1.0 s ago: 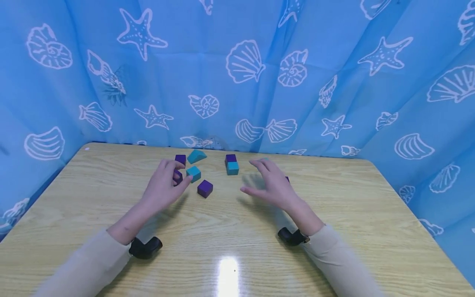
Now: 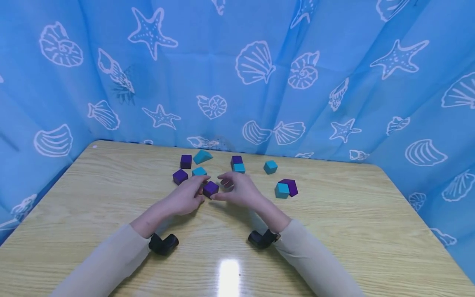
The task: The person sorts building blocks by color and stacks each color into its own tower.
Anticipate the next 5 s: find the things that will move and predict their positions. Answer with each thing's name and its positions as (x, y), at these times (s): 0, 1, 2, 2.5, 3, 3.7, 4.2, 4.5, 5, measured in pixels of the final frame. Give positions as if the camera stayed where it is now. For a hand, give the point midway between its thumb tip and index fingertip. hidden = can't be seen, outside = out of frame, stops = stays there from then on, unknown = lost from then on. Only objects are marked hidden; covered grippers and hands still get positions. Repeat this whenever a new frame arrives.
purple cube: (211, 190) (212, 189) (197, 200) (183, 208) (180, 211) (178, 209) (177, 209) (176, 208) (174, 206)
left hand: (211, 185) (214, 188) (199, 201) (186, 209) (182, 212) (182, 210) (182, 209) (180, 208) (178, 206)
right hand: (219, 186) (218, 191) (203, 201) (189, 209) (187, 213) (186, 210) (187, 200) (191, 186) (187, 178)

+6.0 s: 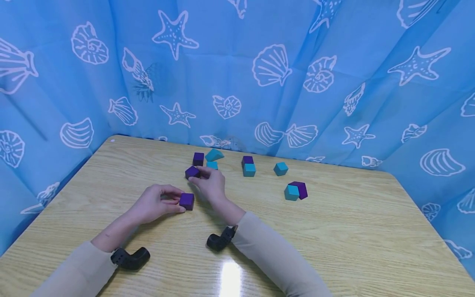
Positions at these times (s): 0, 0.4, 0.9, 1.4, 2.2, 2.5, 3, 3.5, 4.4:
purple cube: (191, 173) (193, 175) (200, 184) (203, 195) (200, 201) stops
right hand: (198, 172) (198, 174) (206, 181) (209, 193) (206, 200) (206, 200) (204, 199) (207, 181) (212, 159)

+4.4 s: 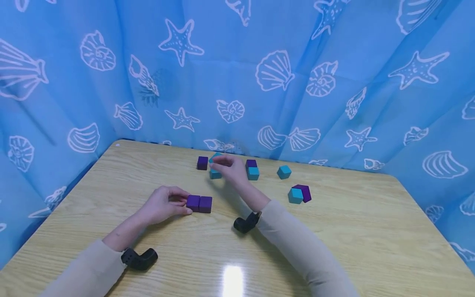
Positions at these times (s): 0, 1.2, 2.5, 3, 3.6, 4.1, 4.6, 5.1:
purple cube: (203, 163) (202, 163) (205, 157) (208, 162) (206, 179) (200, 190) (195, 196) (193, 197)
right hand: (216, 162) (208, 158) (211, 156) (214, 161) (213, 177) (206, 188) (201, 193) (198, 195)

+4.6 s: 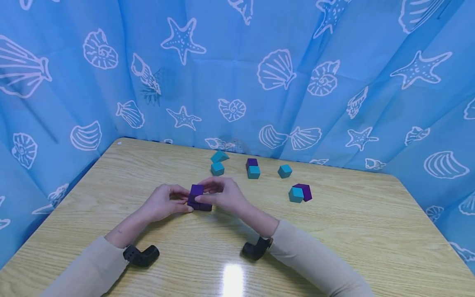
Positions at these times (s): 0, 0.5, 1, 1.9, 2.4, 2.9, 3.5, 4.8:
right hand: (202, 191) (200, 193) (199, 194) (208, 186) (225, 176) (237, 171) (249, 162) (255, 160)

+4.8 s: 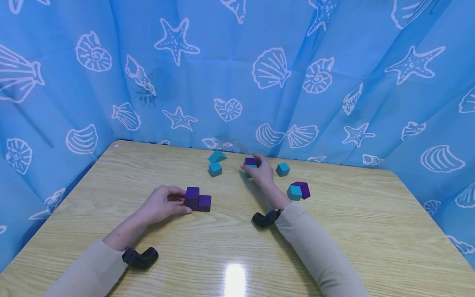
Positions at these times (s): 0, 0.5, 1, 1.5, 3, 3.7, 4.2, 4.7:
purple cube: (250, 162) (250, 162) (251, 159) (251, 156) (226, 171) (217, 182) (212, 190) (209, 195)
right hand: (252, 160) (253, 160) (255, 157) (254, 154) (227, 170) (219, 180) (214, 188) (212, 193)

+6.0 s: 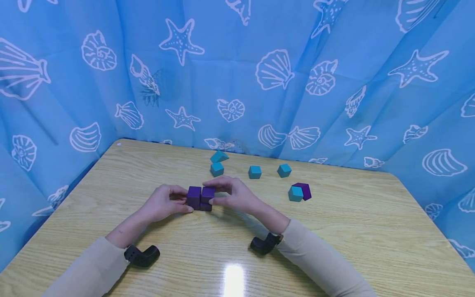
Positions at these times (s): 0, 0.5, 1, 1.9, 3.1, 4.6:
right hand: (211, 192) (210, 193) (216, 189) (246, 187) (293, 174) (312, 181)

